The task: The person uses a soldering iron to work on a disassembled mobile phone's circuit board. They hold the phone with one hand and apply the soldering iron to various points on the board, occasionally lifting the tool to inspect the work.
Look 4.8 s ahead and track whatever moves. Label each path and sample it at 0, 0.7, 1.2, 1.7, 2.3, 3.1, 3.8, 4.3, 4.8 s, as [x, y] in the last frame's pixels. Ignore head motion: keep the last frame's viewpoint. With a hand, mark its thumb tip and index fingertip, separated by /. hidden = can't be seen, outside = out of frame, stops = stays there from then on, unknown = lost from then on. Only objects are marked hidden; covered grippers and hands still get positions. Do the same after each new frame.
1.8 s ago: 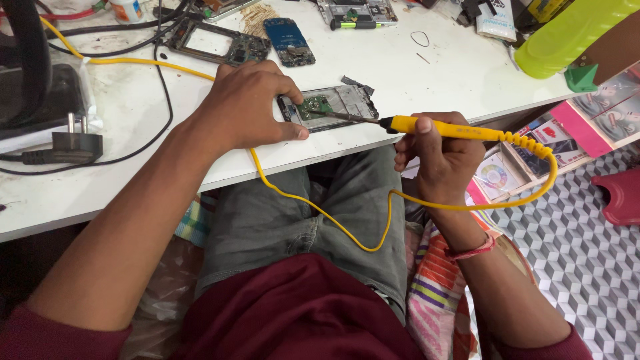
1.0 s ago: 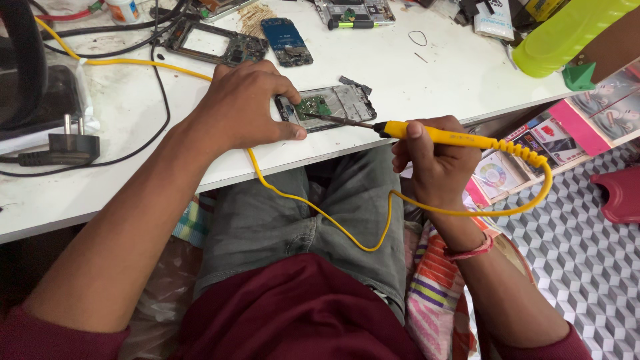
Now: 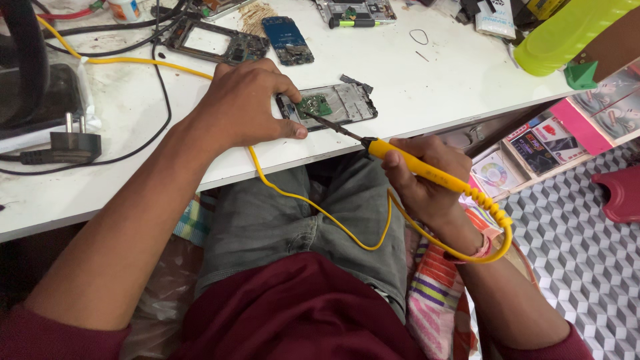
right hand: [386, 152]/[397, 149] [382, 155]/[398, 157] [382, 158]/[397, 154] [376, 161]/[393, 153] [379, 161]/[396, 153] [381, 158]/[397, 151] [381, 158]/[396, 155] [398, 149]/[407, 150] [414, 136]/[413, 143]

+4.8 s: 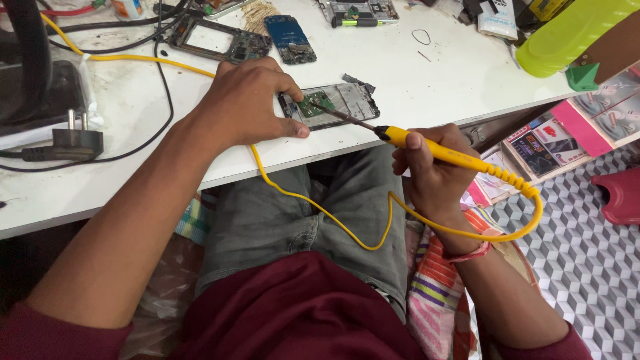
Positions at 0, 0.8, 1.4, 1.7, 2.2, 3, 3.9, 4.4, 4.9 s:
right hand: [415, 136]/[414, 143] [399, 141]/[403, 144] [380, 162]/[386, 157] [376, 170]/[381, 162] [368, 177]/[372, 169] [360, 190]/[360, 174] [368, 191]/[364, 175] [388, 156]/[400, 149] [385, 159]/[395, 152]

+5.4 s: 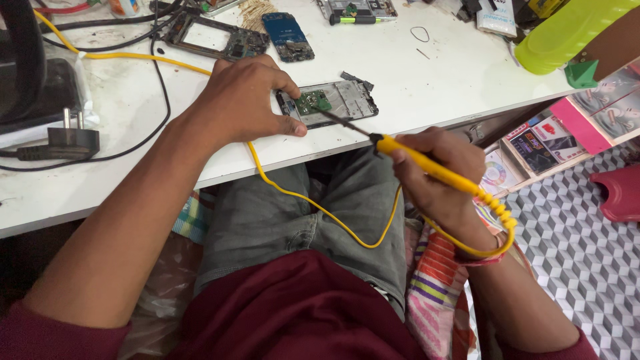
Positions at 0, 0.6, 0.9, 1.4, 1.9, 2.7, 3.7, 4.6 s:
right hand: [396, 147]/[403, 142] [403, 139]/[402, 138] [403, 139]/[404, 139] [403, 141]/[403, 140] [408, 137]/[407, 139] [408, 137]/[406, 140] [416, 132]/[411, 136] [417, 130]/[409, 134]

